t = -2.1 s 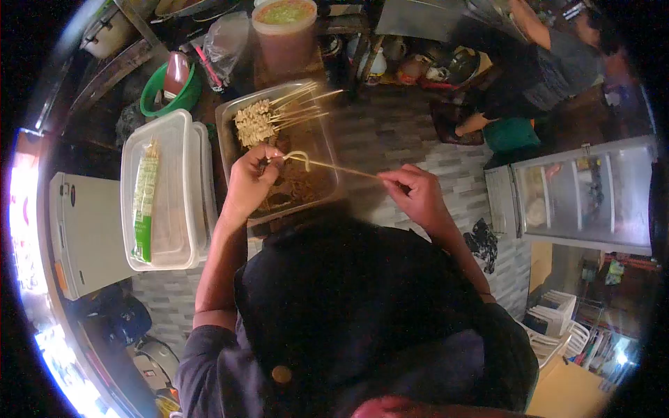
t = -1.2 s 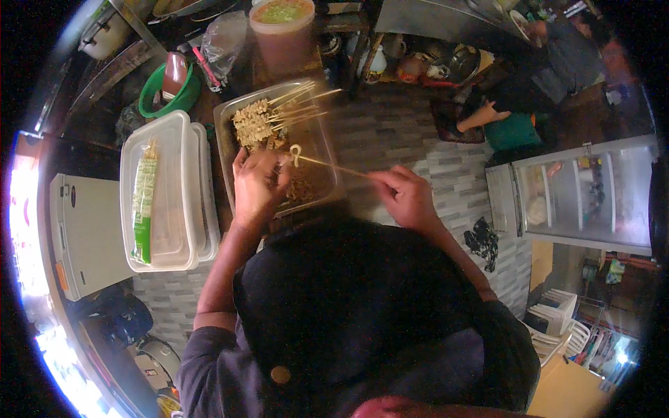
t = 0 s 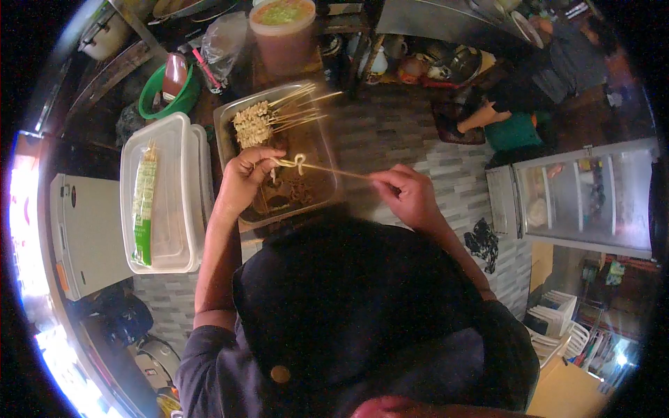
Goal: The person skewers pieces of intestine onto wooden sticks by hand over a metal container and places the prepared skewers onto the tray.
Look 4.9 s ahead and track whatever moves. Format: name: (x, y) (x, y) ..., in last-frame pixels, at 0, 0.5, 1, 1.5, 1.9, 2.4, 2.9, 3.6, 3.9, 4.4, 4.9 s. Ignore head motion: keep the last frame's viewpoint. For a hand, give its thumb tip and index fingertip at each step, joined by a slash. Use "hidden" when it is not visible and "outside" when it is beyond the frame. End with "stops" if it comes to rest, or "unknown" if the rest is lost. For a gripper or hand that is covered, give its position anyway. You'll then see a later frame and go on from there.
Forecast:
wooden skewer: (328, 169) (328, 171) (331, 179) (339, 181) (329, 191) (328, 176) (317, 176) (309, 179) (313, 178) stops
long pale intestine strip: (292, 163) (292, 164) (297, 174) (298, 181) (301, 192) (298, 169) (297, 167) (303, 177) stops
left hand: (275, 163)/(280, 153) (271, 163)/(277, 157) (272, 171)/(280, 167) (286, 177)/(294, 176) (295, 192)/(300, 192) (282, 169)/(286, 160) (292, 166)/(291, 168) (291, 173)/(304, 159) (294, 180)/(300, 181) (270, 172)/(274, 167) (263, 171)/(263, 164)
right hand: (380, 184)/(376, 177) (380, 185)/(376, 178) (383, 188)/(380, 181) (382, 186)/(378, 181) (369, 198)/(364, 191) (366, 191)/(362, 184) (355, 198)/(351, 190) (347, 196)/(344, 187) (357, 193)/(350, 184) (366, 191)/(356, 181) (368, 188)/(358, 178)

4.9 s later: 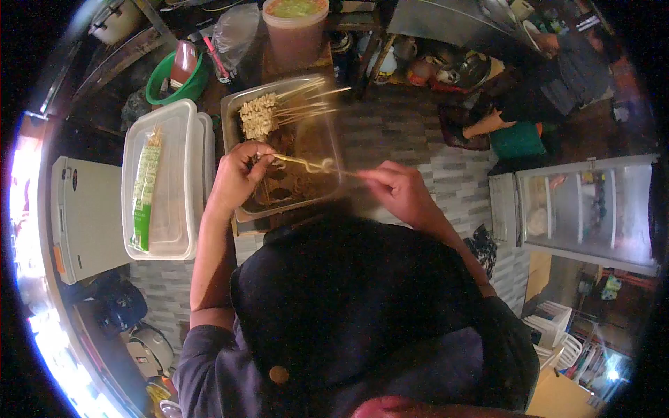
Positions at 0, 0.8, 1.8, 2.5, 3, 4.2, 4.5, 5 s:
long pale intestine strip: (311, 166) (309, 160) (304, 158) (297, 159) (299, 168) (301, 176) (300, 177) (307, 168)
left hand: (267, 161)/(268, 154) (264, 154)/(261, 151) (263, 158)/(258, 155) (258, 159)/(254, 155) (257, 163)/(256, 159) (280, 180)/(282, 174) (277, 165)/(281, 156) (273, 169)/(277, 172)
right hand: (373, 184)/(363, 173) (370, 178)/(359, 167) (365, 182)/(353, 166) (358, 179)/(346, 164) (361, 178)/(351, 167) (353, 180)/(349, 173) (358, 178)/(352, 172) (369, 171)/(362, 166)

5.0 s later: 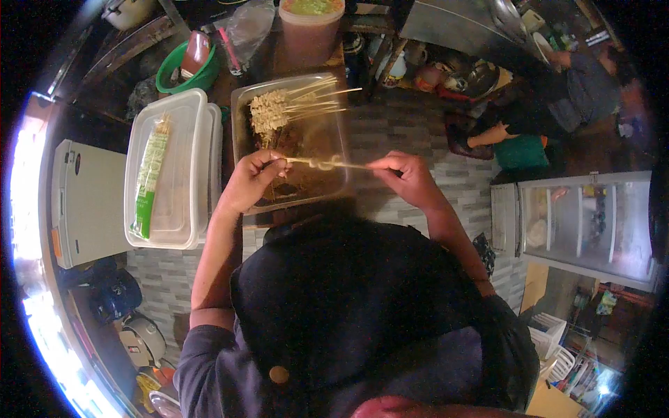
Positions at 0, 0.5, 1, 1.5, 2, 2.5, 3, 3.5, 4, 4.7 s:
wooden skewer: (334, 164) (334, 161) (327, 154) (329, 156) (325, 163) (325, 177) (319, 175) (330, 167) (327, 163) (320, 160)
long pale intestine strip: (317, 164) (316, 161) (307, 151) (308, 153) (304, 160) (307, 177) (302, 176) (311, 167) (306, 161) (301, 160)
left hand: (282, 163)/(286, 166) (275, 162)/(277, 160) (270, 154)/(267, 151) (277, 160)/(274, 156) (264, 155)/(260, 152) (269, 174)/(273, 174) (286, 178)/(288, 174) (271, 167)/(274, 166) (272, 166)/(267, 162) (262, 157)/(258, 152)
right hand: (377, 171)/(371, 165) (378, 168)/(372, 163) (373, 171)/(363, 158) (373, 169)/(368, 161) (371, 173)/(366, 165) (368, 179)/(364, 174) (363, 180)/(358, 174) (375, 171)/(371, 166) (372, 172)/(367, 163) (368, 170)/(363, 163)

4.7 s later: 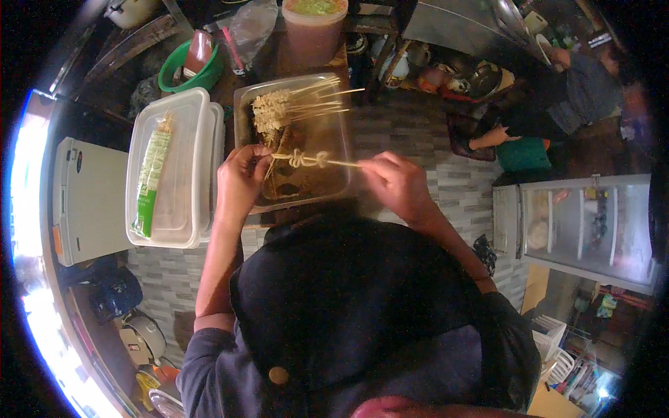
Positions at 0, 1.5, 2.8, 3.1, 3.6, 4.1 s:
long pale intestine strip: (304, 160) (302, 155) (308, 158) (309, 157) (316, 159) (319, 160)
left hand: (266, 157)/(262, 152) (281, 158)/(285, 150) (317, 162)/(313, 152) (312, 167)/(308, 154) (316, 157)/(311, 159) (323, 166)/(322, 163)
right hand: (371, 171)/(366, 164) (366, 172)/(362, 164) (350, 182)/(350, 176) (350, 182)/(351, 175) stops

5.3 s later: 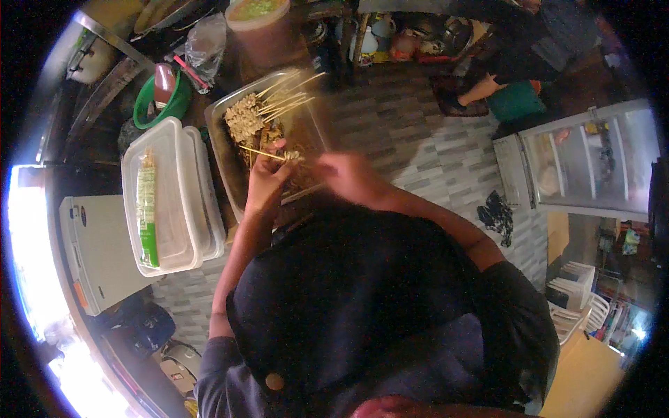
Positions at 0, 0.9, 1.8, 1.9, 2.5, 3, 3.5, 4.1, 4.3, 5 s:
wooden skewer: (286, 159) (335, 147) (333, 156) (333, 157) (330, 165) (316, 151) stops
long pale intestine strip: (294, 159) (345, 153) (343, 161) (343, 162) (340, 170) (331, 156) (333, 154) (331, 155) stops
short pale intestine piece: hidden hidden hidden hidden (279, 152) (264, 140) (268, 138) (272, 141) (272, 143) (272, 147)
left hand: (295, 161)/(283, 140) (283, 167)/(283, 157) (290, 163)/(293, 158) (290, 160)/(287, 156) (285, 157)/(284, 154) (269, 145)/(267, 141) (274, 143)/(271, 137) (266, 139)/(269, 140) stops
right hand: (320, 174)/(318, 167) (367, 167)/(365, 164) (367, 175)/(364, 171) (367, 175)/(364, 171) (365, 181)/(362, 176) (358, 167)/(351, 160) (359, 168)/(352, 158) (356, 170)/(347, 160) stops

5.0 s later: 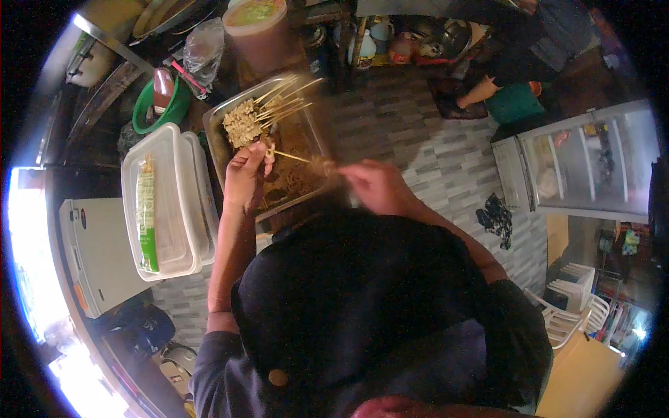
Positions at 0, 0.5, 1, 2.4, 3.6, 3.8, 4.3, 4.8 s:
wooden skewer: (311, 161) (306, 158) (314, 144) (328, 162) (316, 153) (318, 151) (318, 151) (322, 158)
long pale intestine strip: (323, 165) (319, 162) (331, 151) (342, 169) (334, 160) (337, 159) (338, 160) (344, 163)
short pale intestine piece: (269, 155) (282, 156) (317, 146) (329, 163) (320, 155) (323, 153) (324, 154) (328, 159)
pale intestine piece: hidden hidden hidden hidden (273, 141) (275, 139) (271, 140) (282, 153)
left hand: (260, 147)/(266, 147) (276, 147)/(275, 151) (285, 156)/(289, 152) (286, 162)/(287, 159) (269, 139)/(274, 142) (273, 139)/(277, 142) (276, 143)/(279, 142) (276, 155)/(276, 149)
right hand: (351, 180)/(342, 169) (349, 174)/(339, 165) (357, 169)/(350, 159) (367, 182)/(363, 174) (361, 174)/(353, 165) (362, 174)/(355, 164) (363, 175)/(356, 163) (372, 176)/(361, 164)

